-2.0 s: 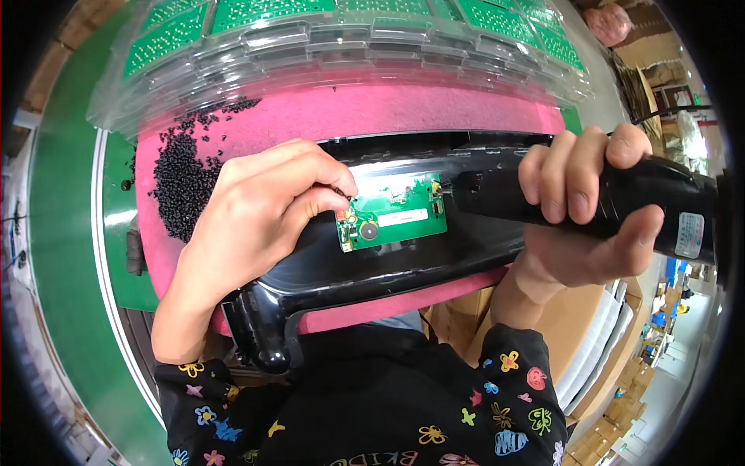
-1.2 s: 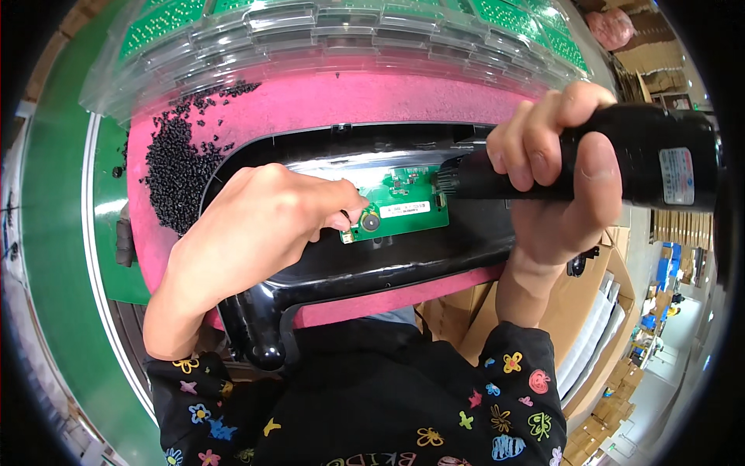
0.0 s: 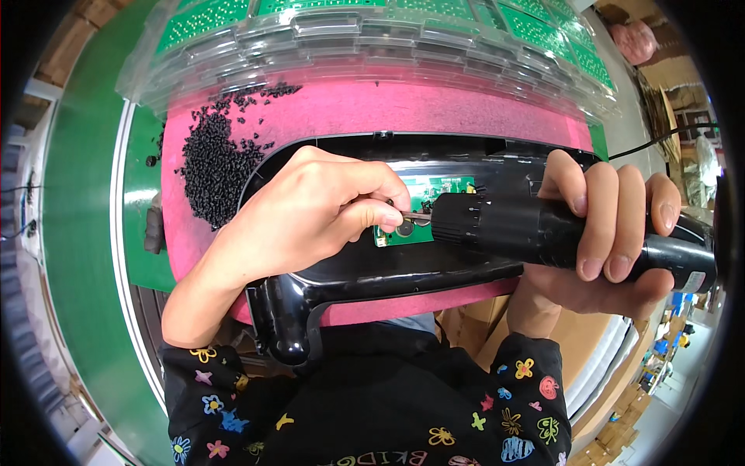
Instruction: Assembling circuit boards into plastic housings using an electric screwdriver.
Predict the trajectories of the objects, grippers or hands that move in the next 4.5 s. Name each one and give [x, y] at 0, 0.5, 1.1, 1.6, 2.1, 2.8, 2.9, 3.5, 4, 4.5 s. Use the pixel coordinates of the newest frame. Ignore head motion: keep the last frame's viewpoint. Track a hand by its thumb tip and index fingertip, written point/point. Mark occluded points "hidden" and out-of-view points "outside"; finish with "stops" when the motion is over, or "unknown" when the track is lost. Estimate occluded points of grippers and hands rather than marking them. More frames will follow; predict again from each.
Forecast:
black electric screwdriver: [565, 236] [546, 216] [517, 205] [503, 200] [560, 232] [548, 222] [531, 206] [505, 185] [515, 202] [480, 178]
left hand: [395, 210]/[397, 207] [379, 161]/[371, 157] [374, 174]/[367, 159] [369, 176]/[366, 162] [384, 220]/[389, 205] [375, 193]/[370, 184] [370, 187]/[362, 178] [366, 185]/[362, 176] [369, 192]/[364, 181] [364, 193]/[365, 177]
right hand: [660, 313]/[671, 227] [603, 307]/[607, 186] [521, 257]/[551, 115] [552, 264]/[550, 125] [679, 318]/[683, 227] [633, 311]/[638, 201] [593, 269]/[584, 155] [445, 207]/[471, 107] [584, 244]/[567, 127] [460, 206]/[456, 99]

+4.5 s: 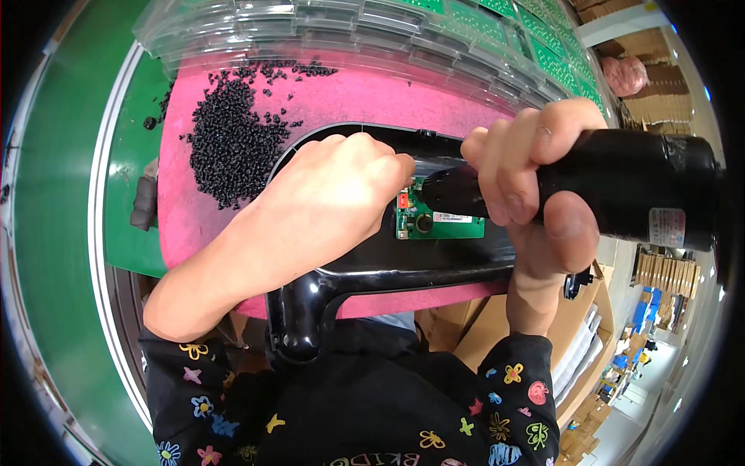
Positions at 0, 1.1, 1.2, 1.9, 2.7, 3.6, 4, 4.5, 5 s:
black electric screwdriver: [565, 189] [582, 245] [581, 245] [574, 239] [565, 265] [612, 255] [605, 242] [607, 243] [556, 154]
black plastic housing: [431, 254] [431, 254] [431, 254] [431, 254] [431, 254] [431, 254] [431, 254] [431, 254] [440, 240]
left hand: [388, 186]/[391, 171] [419, 212]/[430, 196] [419, 211]/[431, 196] [418, 175]/[396, 184] [411, 198]/[409, 182] [385, 240]/[425, 177] [379, 242]/[420, 184] [380, 242]/[419, 185] [369, 149]/[378, 119]
right hand: [566, 207]/[540, 125] [662, 315]/[665, 258] [660, 318]/[664, 261] [624, 283]/[608, 210] [539, 372]/[545, 251] [647, 300]/[645, 241] [627, 282]/[623, 218] [610, 305]/[600, 229] [616, 141]/[596, 120]

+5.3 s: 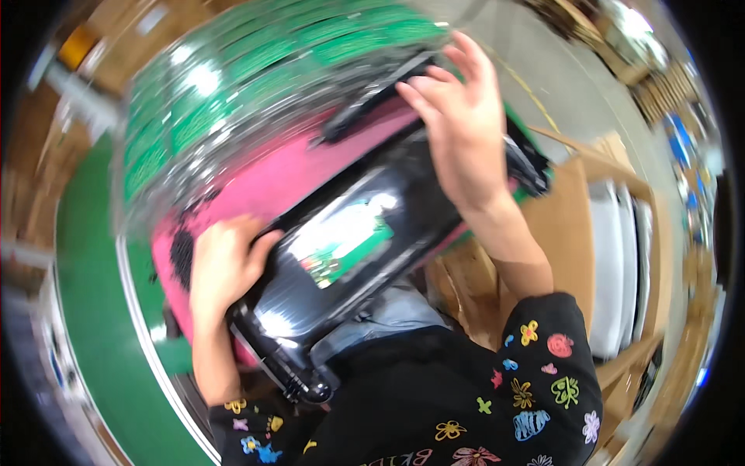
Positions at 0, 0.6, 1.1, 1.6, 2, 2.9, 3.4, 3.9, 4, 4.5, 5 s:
black plastic housing: [367, 245] [213, 303] hidden hidden hidden hidden hidden [139, 431] stops
green circuit board: [346, 242] hidden hidden hidden hidden hidden hidden [146, 441] stops
black plastic housing: hidden [653, 294] [653, 294] [627, 291] [633, 272] [625, 262] hidden [470, 278] [426, 264] [385, 246] [368, 257]
green circuit board: hidden hidden hidden hidden hidden hidden hidden [356, 7] [356, 7] [263, 48] [222, 97]
white foam sheet: [605, 268] [585, 252] [583, 273] [581, 273] [581, 273] [581, 273] [581, 273] hidden hidden hidden hidden
left hand: [275, 236]/[254, 239] [106, 341]/[103, 324] [119, 257]/[124, 246] [83, 248]/[82, 232] [91, 359]/[76, 343] [189, 263]/[208, 258] [187, 291]/[205, 289] [366, 249]/[351, 196] [330, 230]/[309, 218] [304, 214]/[283, 208] [294, 210]/[218, 124]
right hand: [419, 78]/[453, 35] [608, 246]/[629, 240] [608, 246]/[606, 240] [605, 266]/[608, 260] [633, 267]/[638, 258] [645, 274]/[652, 258] unknown

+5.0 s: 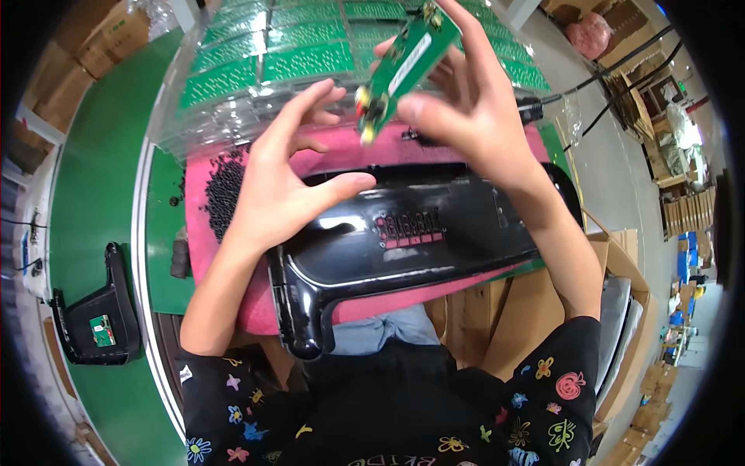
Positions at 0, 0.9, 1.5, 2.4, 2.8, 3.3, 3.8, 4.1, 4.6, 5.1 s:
black electric screwdriver: [518, 114] [518, 114] [518, 114] [518, 114] [518, 114] [445, 118] [414, 81] [403, 111] [455, 148] [473, 160]
green circuit board: [405, 68] [409, 247] [396, 210] [384, 207] [377, 211] [355, 203] stops
left hand: [367, 180]/[331, 80] [347, 277]/[380, 226] [343, 256]/[358, 201] [341, 251]/[355, 200] [351, 248]/[355, 196] [266, 177]/[266, 158] [260, 170]/[262, 159] [320, 178]/[323, 165] [317, 160]/[313, 147] [329, 190]/[328, 181]
right hand: [399, 107]/outside [455, 291]/[453, 239] [441, 243]/[440, 200] [442, 240]/[438, 198] [445, 241]/[441, 188] [501, 107]/[503, 87] [477, 57]/[446, 45] [521, 79]/[446, 49] [593, 155]/[501, 46] [610, 190]/[536, 61]

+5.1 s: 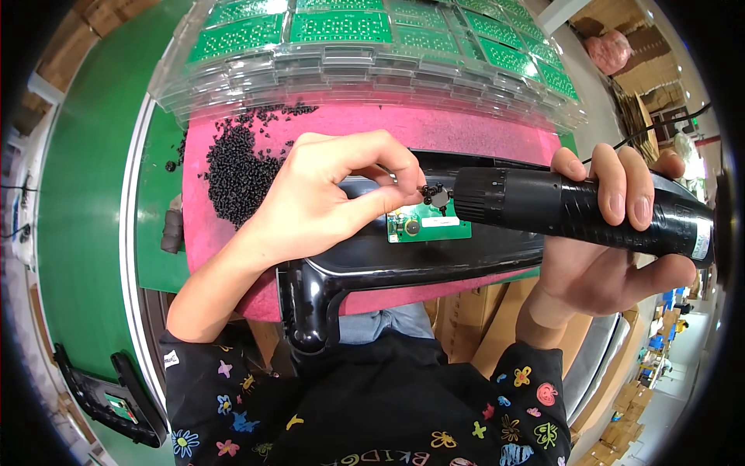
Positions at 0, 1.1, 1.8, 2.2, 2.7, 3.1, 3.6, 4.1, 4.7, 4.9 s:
black electric screwdriver: [576, 207] [566, 212] [585, 195] [576, 187] [563, 170] [565, 172] [573, 238] [560, 255] [553, 230] [541, 202]
left hand: [397, 195]/[401, 187] [397, 217]/[408, 206] [392, 212]/[398, 205] [389, 220]/[402, 213] [376, 221]/[394, 215] [379, 219]/[392, 214] [399, 228]/[402, 215] [403, 238]/[407, 222] [398, 195]/[388, 196] [391, 171]/[386, 169]
right hand: [685, 297]/[672, 152] [657, 256]/[611, 120] [620, 183]/[592, 161] [592, 175]/[569, 161] [588, 182]/[542, 143] [579, 177]/[537, 147] [685, 306]/[663, 228] [659, 342]/[649, 250] [660, 305]/[618, 212] [620, 214]/[539, 153]

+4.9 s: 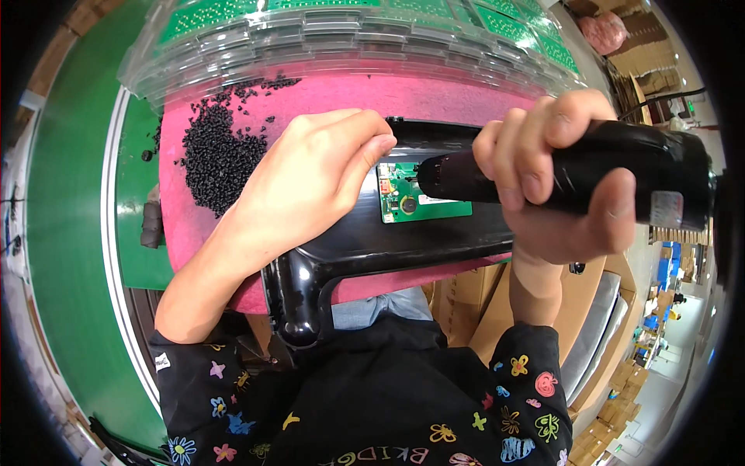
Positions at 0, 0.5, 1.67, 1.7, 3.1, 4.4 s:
black electric screwdriver: [559, 175] [539, 153] [576, 220] [576, 220] [531, 206] [570, 223]
left hand: [384, 142]/[378, 141] [381, 156]/[376, 151] [403, 199]/[405, 192] [406, 197]/[407, 190] [396, 158]/[370, 165] [402, 202]/[400, 185]
right hand: [650, 191]/[559, 117] [590, 150]/[509, 106] [693, 311]/[672, 210] [691, 324]/[677, 217] [612, 306]/[541, 187] [677, 335]/[657, 219]

